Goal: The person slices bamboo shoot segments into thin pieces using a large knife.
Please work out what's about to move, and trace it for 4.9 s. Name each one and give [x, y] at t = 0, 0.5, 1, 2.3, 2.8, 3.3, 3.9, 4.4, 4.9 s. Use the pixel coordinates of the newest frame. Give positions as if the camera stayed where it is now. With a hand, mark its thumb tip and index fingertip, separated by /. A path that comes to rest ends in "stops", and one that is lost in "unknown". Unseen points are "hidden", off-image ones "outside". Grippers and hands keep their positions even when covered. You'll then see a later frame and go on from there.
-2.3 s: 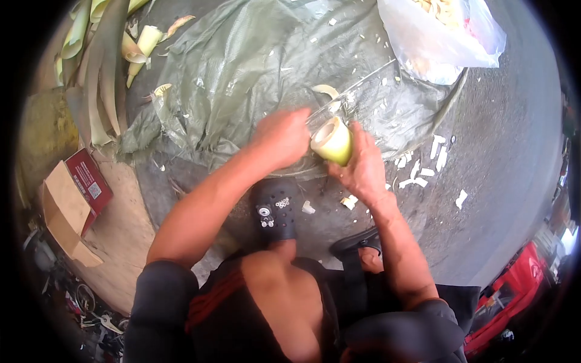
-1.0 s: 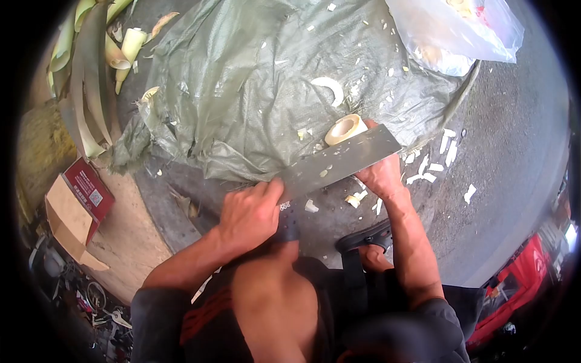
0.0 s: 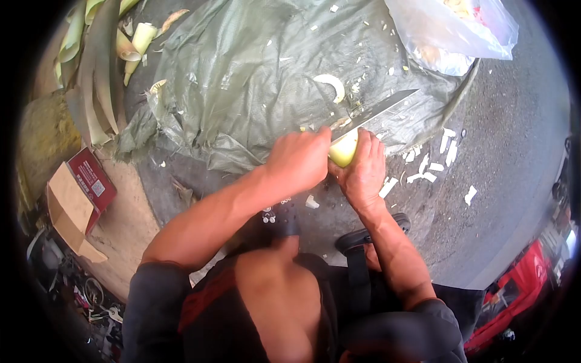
large steel knife: [368, 115] [372, 112] [319, 125] [358, 121] [337, 109] [322, 154] [353, 127] [358, 96] [329, 152]
short peeled bamboo shoot segment: [344, 146] [342, 150] [345, 137] [339, 150] [351, 138] [349, 136] [348, 145] stops
left hand: [317, 151]/[316, 144] [324, 138]/[324, 132] [275, 152]/[278, 142] [309, 157]/[309, 149] [296, 132]/[296, 116] [268, 197]/[266, 190] [301, 168]/[300, 160] [313, 133]/[313, 123] [270, 194]/[269, 186]
right hand: [335, 159]/[360, 128] [329, 164]/[360, 132] [340, 158]/[370, 117] [329, 164]/[354, 131] [344, 163]/[373, 128] [342, 159]/[364, 127] stops

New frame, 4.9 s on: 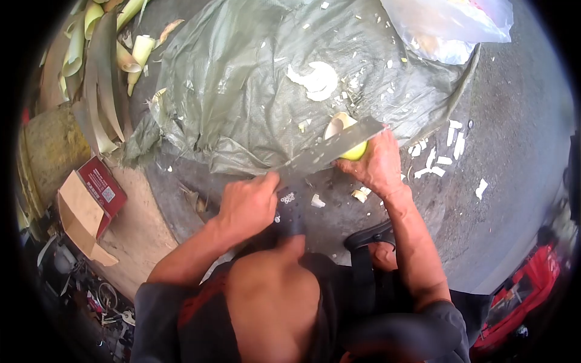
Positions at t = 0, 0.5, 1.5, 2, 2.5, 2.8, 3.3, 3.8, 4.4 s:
large steel knife: [329, 150] [344, 140] [352, 79] [322, 156] [356, 131] [368, 121] [355, 110] [329, 144] [344, 134]
short peeled bamboo shoot segment: [348, 139] [349, 144] [355, 127] [349, 129] [352, 144] [351, 144] [345, 147] [354, 132] [349, 140]
left hand: [272, 194]/[269, 185] [289, 185]/[289, 177] [298, 128]/[301, 118] [266, 197]/[266, 189] [300, 175]/[298, 168] [312, 160]/[312, 153] [303, 151]/[303, 141] [272, 189]/[274, 183] [283, 184]/[282, 175]
right hand: [341, 162]/[363, 124] [337, 156]/[357, 129] [349, 151]/[380, 118] [347, 157]/[364, 117] [340, 157]/[356, 126] [339, 155]/[360, 128] [339, 162]/[366, 129] [341, 152]/[368, 114] [337, 154]/[359, 123]

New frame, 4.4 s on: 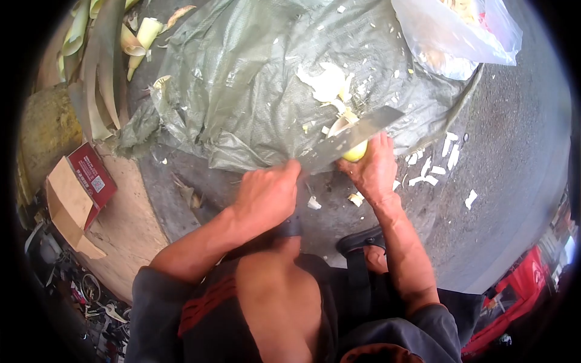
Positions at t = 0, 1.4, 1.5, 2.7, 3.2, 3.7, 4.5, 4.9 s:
large steel knife: [350, 139] [356, 120] [356, 118] [350, 108] [350, 108] [350, 108] [331, 94] [336, 119]
short peeled bamboo shoot segment: [353, 145] [342, 148] [343, 147] [370, 133] [367, 133] [369, 133] [361, 131] [352, 131]
long unpeeled dark bamboo shoot: [190, 196] [190, 196] [190, 196] [199, 249] [106, 218] [77, 218] stops
left hand: [286, 184]/[286, 176] [306, 165]/[304, 155] [308, 161]/[307, 152] [242, 249]/[208, 243] [163, 216]/[127, 223] [152, 212]/[126, 209] [288, 171]/[271, 149] [288, 175]/[287, 160]
right hand: [340, 158]/[364, 129] [332, 161]/[363, 131] [333, 161]/[363, 131] [353, 144]/[382, 115] [353, 149]/[382, 122] [352, 148]/[381, 124] [356, 152]/[374, 116] [351, 158]/[371, 115]

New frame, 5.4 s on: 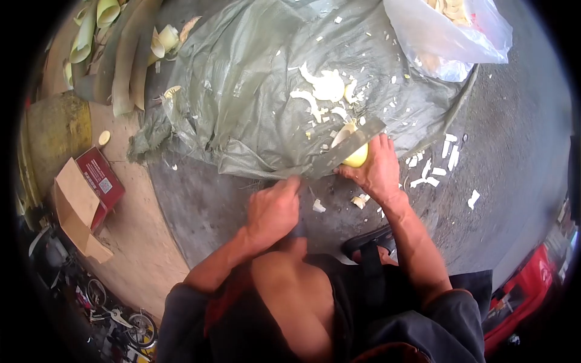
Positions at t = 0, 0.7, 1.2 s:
large steel knife: [341, 152] [343, 153] [357, 147]
short peeled bamboo shoot segment: [352, 149] [354, 134] [351, 131]
left hand: [294, 194]/[296, 182] [291, 196]/[296, 180] [305, 187]/[306, 178]
right hand: [344, 165]/[365, 137] [350, 160]/[370, 121] [351, 162]/[364, 128]

